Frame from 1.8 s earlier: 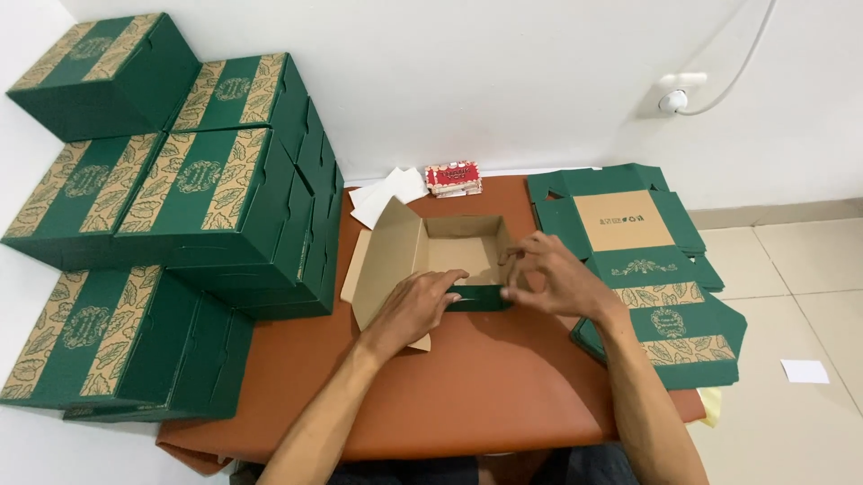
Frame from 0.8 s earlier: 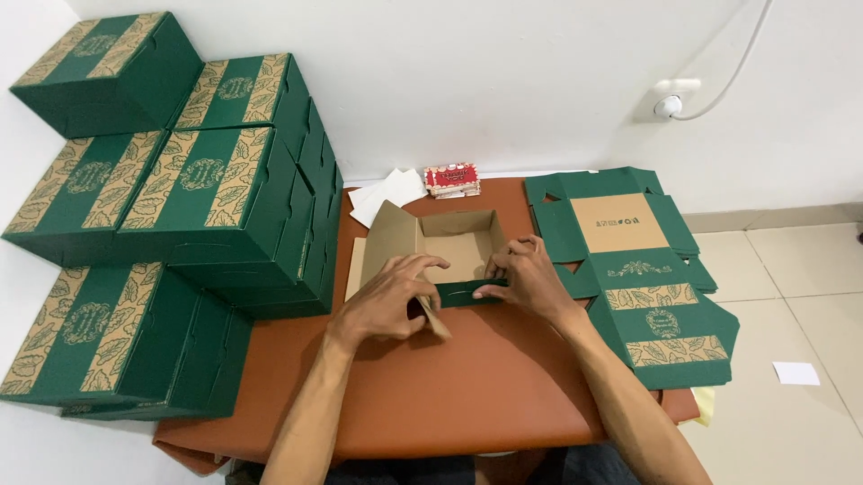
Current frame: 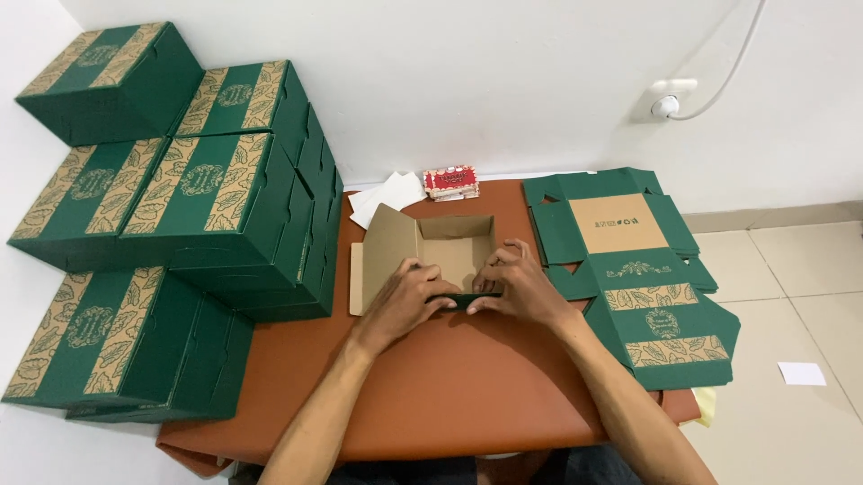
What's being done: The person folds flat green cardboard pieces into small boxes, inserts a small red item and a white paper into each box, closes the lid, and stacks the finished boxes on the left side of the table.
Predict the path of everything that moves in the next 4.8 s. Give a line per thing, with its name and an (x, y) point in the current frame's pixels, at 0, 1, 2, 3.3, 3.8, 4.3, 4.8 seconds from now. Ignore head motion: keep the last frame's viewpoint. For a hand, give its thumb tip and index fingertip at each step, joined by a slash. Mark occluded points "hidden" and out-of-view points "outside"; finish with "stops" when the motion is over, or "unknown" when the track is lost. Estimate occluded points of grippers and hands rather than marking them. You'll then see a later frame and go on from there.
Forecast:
green cardboard box with leaf pattern: (434, 261) (462, 298) (469, 289) stops
small red card: (449, 178) (449, 178) (449, 178) (434, 180) (426, 183) (456, 345) (456, 345)
left hand: (449, 304)/(454, 296) (422, 316)/(426, 324) (423, 298)/(431, 306) (431, 295)/(434, 303) (363, 254)/(392, 223) (390, 255)/(380, 213) (389, 247)/(380, 217)
right hand: (469, 311)/(479, 289) (484, 273)/(476, 239) (486, 277)/(482, 239) (474, 191)/(465, 190) (468, 186)/(460, 180) (459, 299)/(461, 291) (466, 268)/(464, 263)

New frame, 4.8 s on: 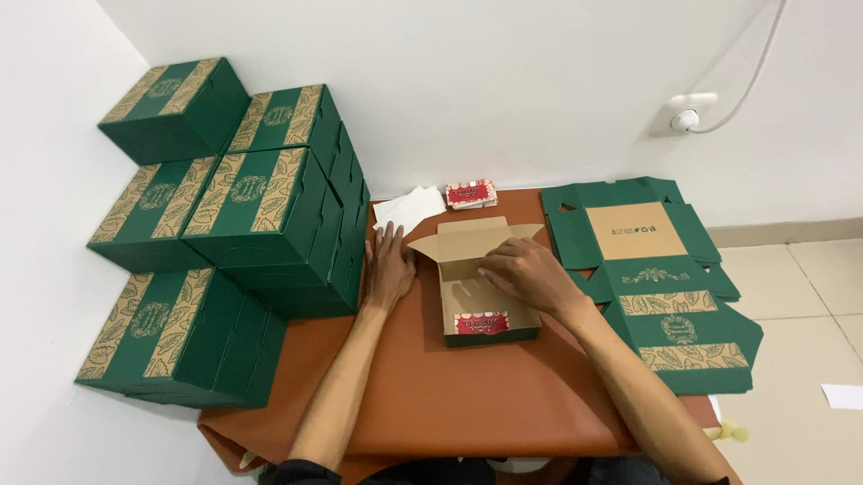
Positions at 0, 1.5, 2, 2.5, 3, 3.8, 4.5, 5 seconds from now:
green cardboard box with leaf pattern: (483, 286) (475, 266) (462, 265) (478, 261) (475, 259) (474, 255) stops
white paper slip: (410, 212) (445, 272) (445, 272) (445, 272) (445, 272) hidden hidden hidden
left hand: (411, 254)/(403, 226) (414, 239)/(412, 232) (418, 239)/(421, 217) (429, 243)/(433, 232) (432, 250)/(435, 233) (436, 264)/(436, 238) (449, 274)/(448, 237) (456, 292)/(456, 239)
right hand: (483, 272)/(480, 267) (526, 242)/(551, 205) (524, 244)/(519, 214) (532, 246)/(524, 209) (527, 248)/(514, 221) (525, 261)/(515, 232) (497, 268)/(498, 239) (484, 285)/(480, 257)

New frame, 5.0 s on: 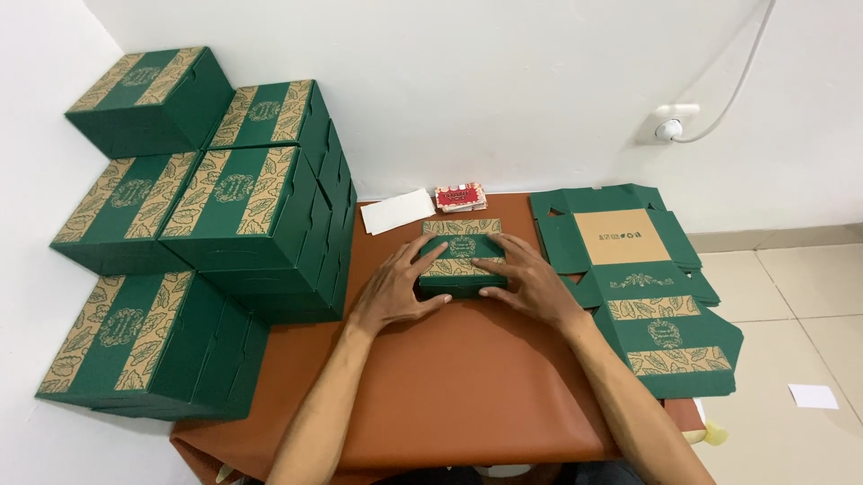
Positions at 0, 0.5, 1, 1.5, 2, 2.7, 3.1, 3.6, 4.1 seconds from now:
green cardboard box with leaf pattern: (462, 256) (463, 255) (467, 246) (467, 245) (398, 188) (102, 191) (100, 177) stops
left hand: (450, 297)/(449, 243) (451, 296)/(446, 235) (454, 295)/(442, 234) (455, 296)/(444, 236) (428, 270)/(354, 205) (138, 228)/outside (153, 210)/(14, 200) (159, 223)/outside (151, 233)/(38, 187)
right hand: (478, 290)/(473, 261) (484, 281)/(473, 263) (498, 265)/(483, 248) (499, 264)/(488, 244) (535, 244)/(543, 215) (520, 255)/(533, 218) (518, 256)/(533, 218) (518, 263)/(529, 220) (550, 247)/(578, 235)

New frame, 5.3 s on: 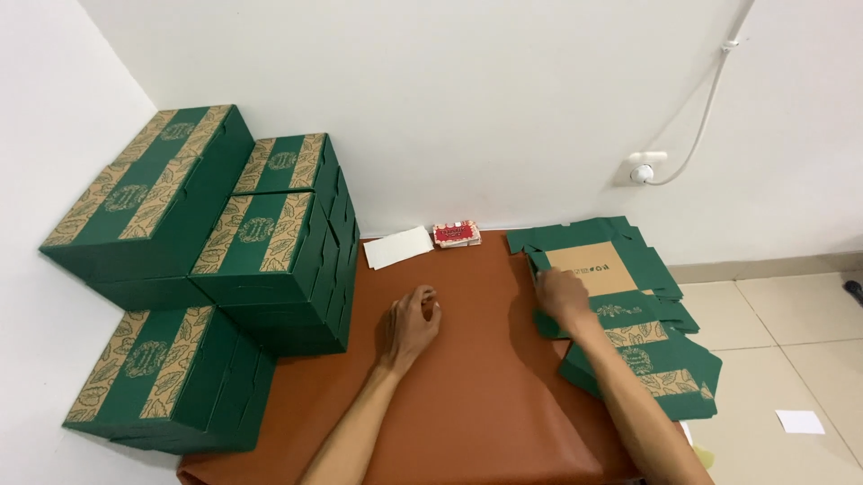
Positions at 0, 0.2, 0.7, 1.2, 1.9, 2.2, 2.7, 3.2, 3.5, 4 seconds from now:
flat green cardboard box blank: (614, 309) (620, 301) (621, 305) (646, 289) (645, 212) (512, 251) (471, 282) stops
left hand: (435, 307)/(433, 296) (436, 310)/(434, 298) (438, 313)/(435, 299) (437, 317)/(435, 300) (442, 298)/(444, 294) (470, 319)/(466, 293) (429, 315)/(425, 310) (434, 318)/(431, 314) (448, 324)/(449, 319) (449, 366)/(450, 316)
right hand: (538, 284)/(551, 288) (570, 259)/(568, 279) (565, 266)/(570, 255) (660, 234)/(648, 237) (757, 204)/(685, 252) (604, 212)/(599, 219) (512, 296)/(524, 265) (506, 302)/(495, 274) (506, 328)/(498, 322) (515, 360)/(499, 317)

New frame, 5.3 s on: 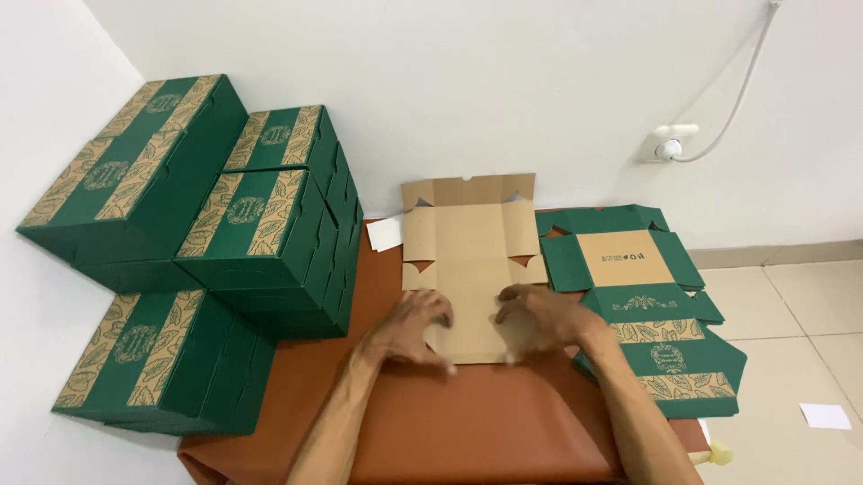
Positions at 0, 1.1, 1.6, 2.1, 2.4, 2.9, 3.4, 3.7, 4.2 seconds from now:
right hand: (514, 356)/(501, 325) (483, 344)/(499, 322) (482, 346)/(501, 323) (490, 297)/(488, 289) (505, 293)/(516, 258) (504, 295)/(512, 252) (489, 297)/(474, 274) (527, 283)/(511, 252) (500, 282)/(504, 291)

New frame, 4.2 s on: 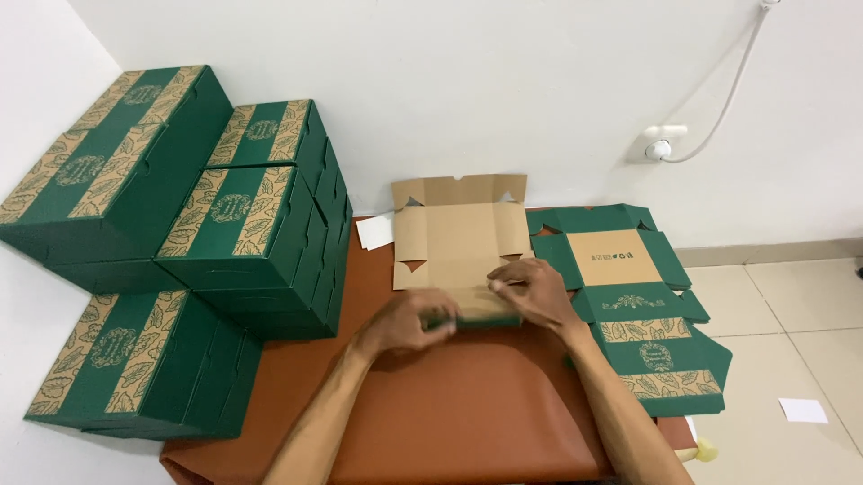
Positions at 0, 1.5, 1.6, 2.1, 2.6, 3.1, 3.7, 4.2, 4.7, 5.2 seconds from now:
flat green cardboard box blank: (461, 259) (454, 284) (455, 280) (455, 304) (454, 302) (457, 307) (447, 319) (442, 340) (447, 360) (464, 318)
left hand: (450, 333)/(453, 325) (428, 292)/(406, 259) (424, 282)/(406, 251) (388, 330)/(431, 310) (461, 315)/(455, 300) (455, 317)/(445, 301) (474, 330)/(427, 280) (436, 355)/(456, 297) (431, 340)/(480, 326) (434, 308)/(453, 304)
right hand: (490, 281)/(495, 290) (490, 287)/(505, 233) (497, 278)/(512, 232) (535, 317)/(484, 322) (502, 295)/(480, 302) (484, 298)/(479, 309) (482, 306)/(463, 287) (467, 304)/(461, 278) (476, 312)/(455, 295) (511, 272)/(539, 236)

